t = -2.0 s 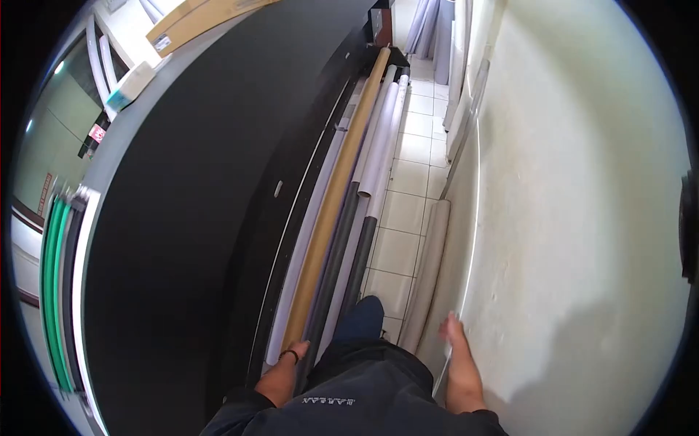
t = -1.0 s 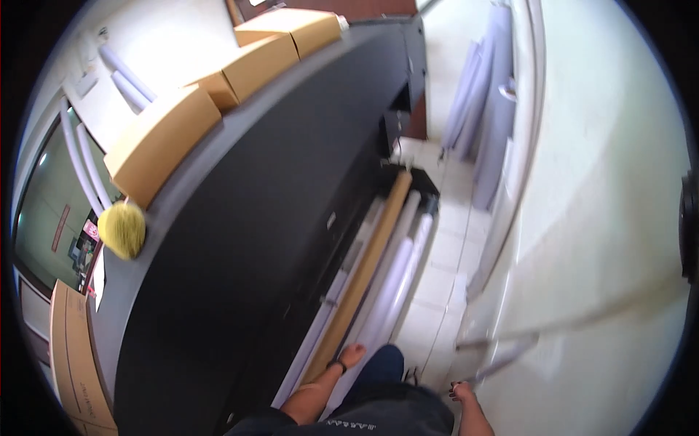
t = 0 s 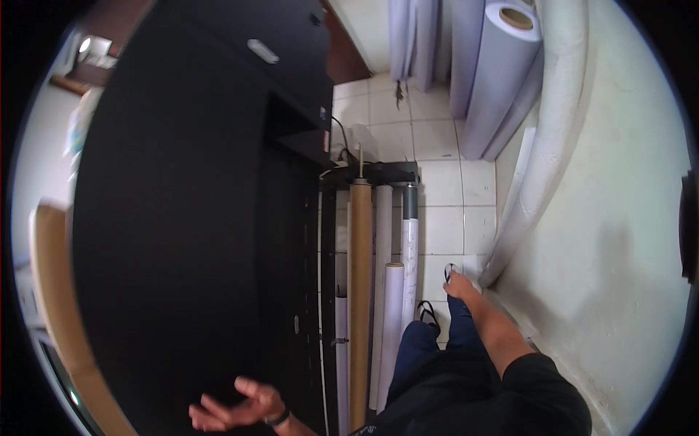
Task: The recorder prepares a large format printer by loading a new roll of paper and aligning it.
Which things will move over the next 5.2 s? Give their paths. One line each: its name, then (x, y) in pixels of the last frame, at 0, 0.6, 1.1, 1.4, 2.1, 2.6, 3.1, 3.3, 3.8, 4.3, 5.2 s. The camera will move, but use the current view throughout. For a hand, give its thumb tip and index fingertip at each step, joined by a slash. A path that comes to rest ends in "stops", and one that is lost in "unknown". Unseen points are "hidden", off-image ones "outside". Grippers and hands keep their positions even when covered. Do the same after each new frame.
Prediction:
white paper roll on cardboard core: (390, 332) (395, 354) (387, 370) (383, 317) (446, 105) (388, 1) (439, 33) (462, 29) (478, 26) (481, 41) (489, 42)
left hand: (233, 385)/(202, 398) (242, 341)/(208, 346) (242, 353)/(205, 370) (344, 304)/(339, 289) (411, 86)/(438, 87) (438, 35)/(416, 27) (444, 21)/(434, 17) (451, 22)/(442, 19) (468, 13)/(459, 1) (469, 16)/(460, 10) (473, 18)/(468, 13)
right hand: (443, 288)/(449, 277) (398, 288)/(400, 276) (381, 337)/(384, 324) (373, 304)/(383, 283) outside outside outside outside outside outside outside

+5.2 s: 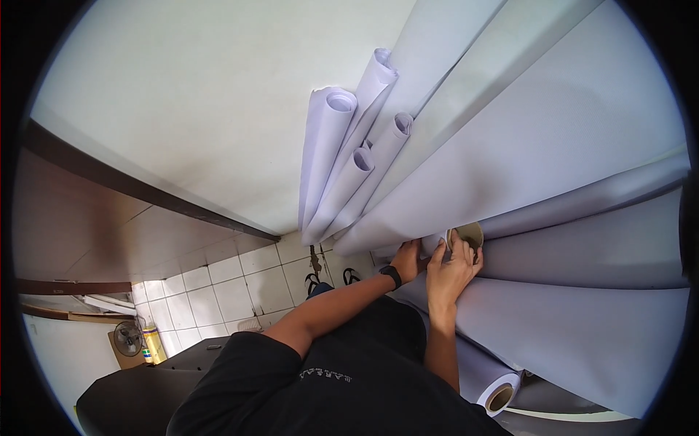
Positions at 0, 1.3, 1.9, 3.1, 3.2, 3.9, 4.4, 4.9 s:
white paper roll on cardboard core: (435, 243) (423, 243) (429, 241) (419, 245) (418, 244) (430, 259) (429, 326) (443, 362)
left hand: (433, 255)/(423, 231) (430, 256)/(415, 236) (425, 255)/(414, 240) (422, 262)/(407, 241) (421, 261)/(404, 241) (390, 274)/(386, 255) (370, 319)/(376, 292) (393, 355)/(408, 321)
right hand: (444, 242)/(452, 231) (436, 242)/(442, 237) (431, 247)/(446, 232) (429, 243)/(444, 234) (428, 244)/(445, 233) (399, 278)/(406, 279) (388, 344)/(397, 337) (408, 369)/(415, 375)

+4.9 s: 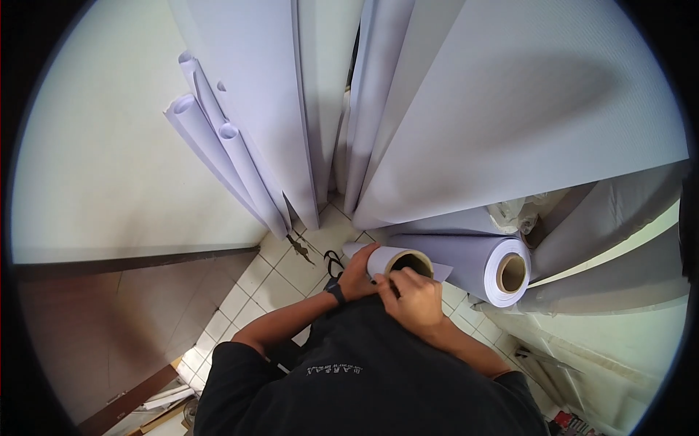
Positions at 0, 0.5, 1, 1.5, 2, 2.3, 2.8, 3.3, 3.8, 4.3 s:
white paper roll on cardboard core: (386, 259) (413, 257) (437, 240) (438, 221) (436, 224) (424, 228) (416, 228) (400, 231) hidden hidden
left hand: (384, 286)/(377, 246) (408, 275)/(394, 237) (435, 252)/(414, 218) (432, 231)/(410, 206) (430, 234)/(403, 216) (428, 238)/(399, 220) (416, 244)/(394, 230) (293, 267)/(292, 272) (291, 298)/(292, 305) (269, 316)/(275, 318)
right hand: (374, 287)/(389, 291) (420, 273)/(425, 272) (446, 239)/(452, 245) (445, 212)/(449, 205) (448, 217)/(456, 195) (447, 225)/(457, 203) (445, 233)/(454, 213) (370, 297)/(378, 291) (231, 238)/(236, 235) (176, 282)/(178, 283)

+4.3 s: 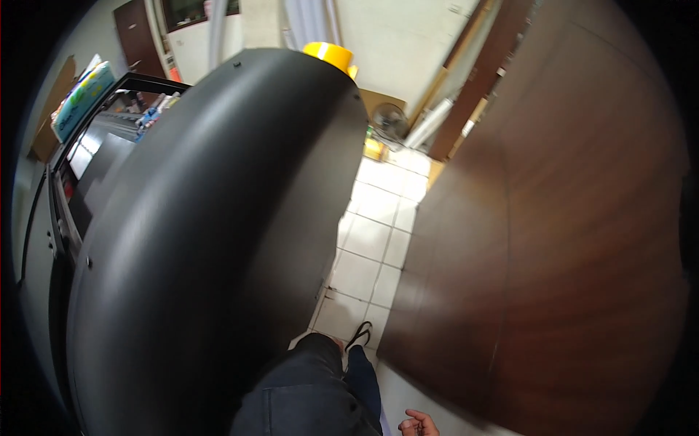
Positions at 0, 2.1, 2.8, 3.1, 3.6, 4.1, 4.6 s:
loose white paper sheet: hidden hidden hidden (203, 59) (202, 56) (188, 40) (158, 48)
left hand: (326, 337)/(321, 333) (305, 155)/(309, 160) (202, 113)/(202, 120) (190, 109)/(192, 114) (158, 130)/(159, 131) (165, 80)/(165, 83) (159, 53)/(156, 53)
right hand: (404, 422)/(407, 411) (296, 68)/(297, 70) (265, 92)/(271, 91) (220, 70)/(221, 72) (207, 52)/(215, 49) (192, 36)/(193, 35) (160, 34)/(161, 36)

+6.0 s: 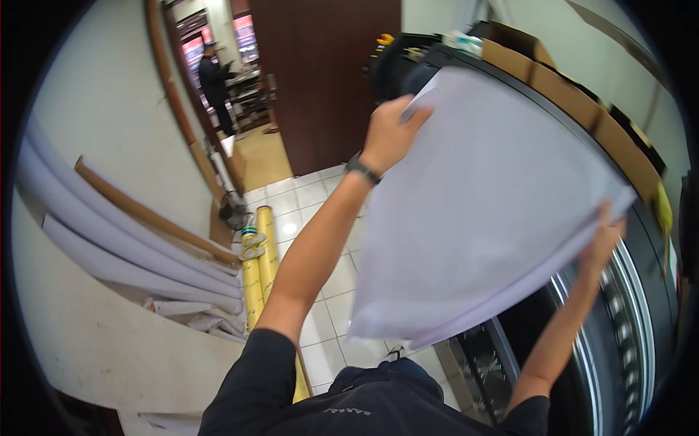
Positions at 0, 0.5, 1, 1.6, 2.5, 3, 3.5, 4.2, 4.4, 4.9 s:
loose white paper sheet: (475, 207) (487, 149) (492, 108) (470, 177) (481, 202) (483, 200) (481, 194) (476, 186) (475, 186) (476, 175)

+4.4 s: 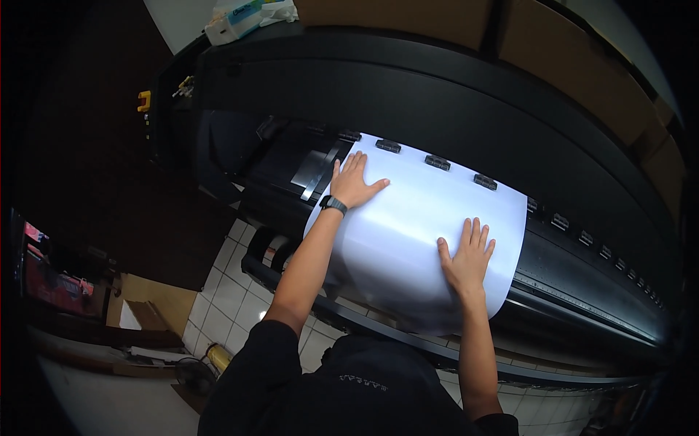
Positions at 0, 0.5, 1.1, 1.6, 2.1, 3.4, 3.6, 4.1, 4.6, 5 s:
loose white paper sheet: (406, 240) (399, 224) (406, 221) (395, 208) (400, 211) (385, 197) (379, 215) (366, 213) (373, 218) (373, 217)
left hand: (386, 182)/(360, 154) (399, 222)/(375, 193) (412, 271)/(408, 249) (402, 225)/(384, 202) (203, 187)/(192, 184) (309, 235)/(315, 225) (296, 254)/(299, 249) (305, 213)/(305, 186) (313, 195)/(307, 170) (306, 194)/(300, 167)
right hand: (442, 240)/(470, 219) (432, 197)/(453, 180) (428, 196)/(450, 177) (427, 266)/(448, 241) (444, 271)/(461, 246) (411, 282)/(412, 266) (392, 303)/(395, 288) (394, 274)/(417, 259) unknown

